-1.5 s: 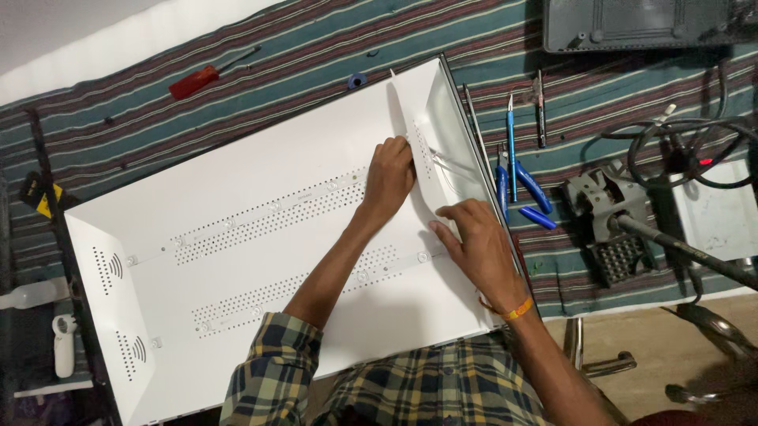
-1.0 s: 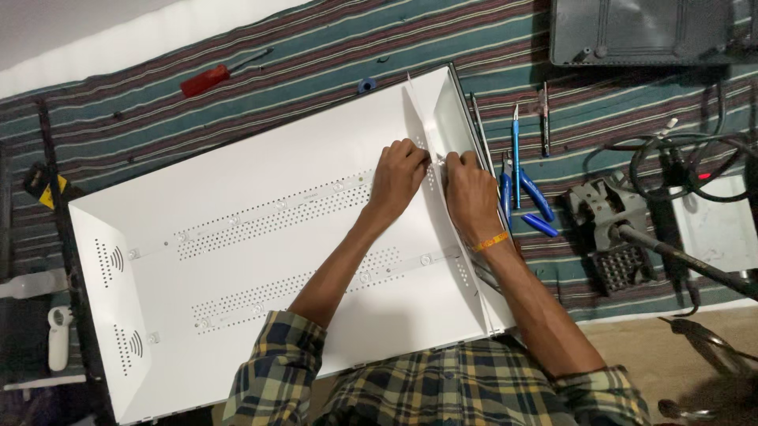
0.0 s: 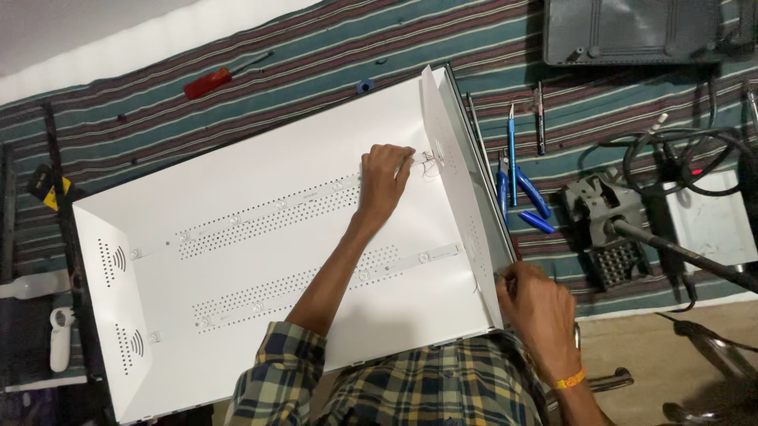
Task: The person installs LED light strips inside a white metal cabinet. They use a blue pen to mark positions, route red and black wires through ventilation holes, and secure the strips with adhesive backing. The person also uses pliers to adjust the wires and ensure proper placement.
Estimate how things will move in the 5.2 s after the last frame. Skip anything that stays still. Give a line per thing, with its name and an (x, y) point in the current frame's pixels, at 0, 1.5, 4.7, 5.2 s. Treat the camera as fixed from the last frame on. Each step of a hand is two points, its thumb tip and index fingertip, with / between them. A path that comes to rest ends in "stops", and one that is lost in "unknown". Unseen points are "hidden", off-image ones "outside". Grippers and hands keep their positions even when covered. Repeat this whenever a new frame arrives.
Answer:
white TV backlight panel housing: (293, 246) (313, 209) hidden (232, 77)
left hand: (411, 160)/(412, 153) (309, 317)/(303, 311) unknown
right hand: (502, 282)/(512, 274) (531, 346)/(522, 340) (321, 74)/(320, 70) (359, 122)/(352, 107)

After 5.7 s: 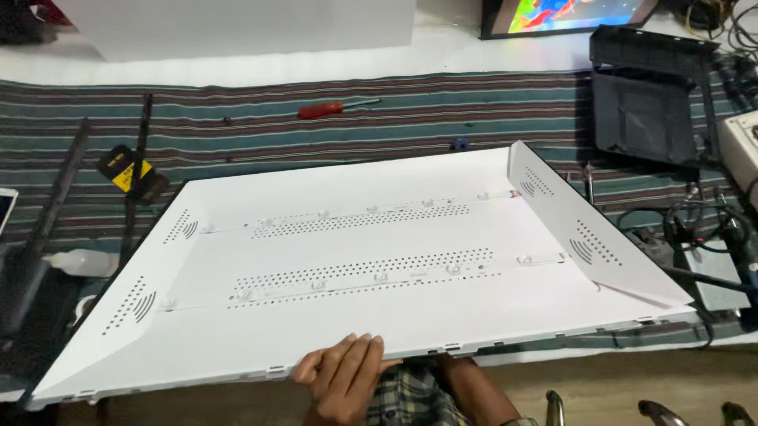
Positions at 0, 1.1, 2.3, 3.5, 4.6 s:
white TV backlight panel housing: (361, 254) (351, 256) (311, 258) (323, 259) (323, 259)
left hand: (396, 356)/(378, 341) (377, 367)/(365, 349) (337, 388)/(338, 367) (449, 216)/(444, 208) (469, 203)/(460, 211)
right hand: (413, 306)/(411, 300) (408, 314)/(410, 321) (530, 347)/(524, 343) (500, 299)/(509, 288) (513, 294)/(515, 281)

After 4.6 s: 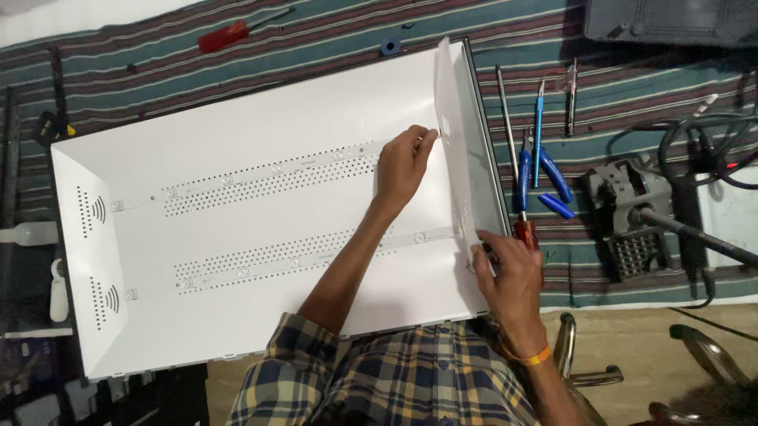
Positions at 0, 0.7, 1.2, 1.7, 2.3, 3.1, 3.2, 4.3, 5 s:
thin red and black wires: (471, 265) (471, 236) (467, 240) (471, 243) (473, 233) (462, 230) (463, 229) (470, 222) (472, 229)
left hand: (435, 134)/(428, 143) (433, 167)/(426, 180) (448, 222)/(442, 215) (445, 221)/(438, 219) (444, 221)/(442, 216) (445, 211)/(458, 215) (449, 220)/(449, 213) (472, 222)/(468, 214) (469, 233)/(471, 226)
right hand: (475, 249)/(480, 233) (485, 247)/(471, 231) (485, 266)/(470, 259) (482, 259)/(476, 253) (480, 227)/(484, 224) (478, 230)/(478, 223) (482, 231)/(478, 221) (488, 231)/(492, 214) (479, 231)/(488, 225)

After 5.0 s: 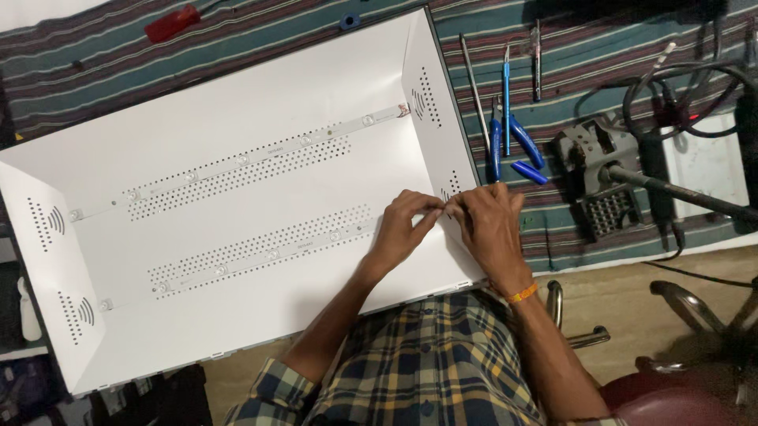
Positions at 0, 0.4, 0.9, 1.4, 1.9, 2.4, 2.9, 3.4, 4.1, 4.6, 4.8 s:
gray soldering iron: (670, 191) (680, 192) (598, 229) (476, 241) (476, 243) (476, 244) (493, 246) (461, 194) (453, 198) (541, 194) (615, 195)
thin red and black wires: (444, 208) (440, 207) (440, 198) (443, 194) (444, 194) (444, 195) (443, 194) (447, 197) (443, 198) (452, 187) (451, 191)
left hand: (441, 213)/(442, 206) (439, 209)/(434, 210) (439, 199)/(436, 198) (441, 195)/(439, 194) (443, 197)/(442, 197) (444, 197)/(442, 197) (443, 198)/(439, 200) (443, 205)/(441, 202) (446, 210)/(445, 200) (452, 197)/(447, 193) (451, 192)/(448, 190)
right hand: (450, 209)/(458, 203) (651, 185)/(691, 196) (593, 234)/(599, 221) (466, 240)/(478, 228) (467, 241)/(479, 229) (466, 241)/(478, 230) (476, 234)/(481, 222) (453, 211)/(449, 193) (446, 206)/(444, 191) (526, 195)/(532, 188) (577, 200)/(596, 198)

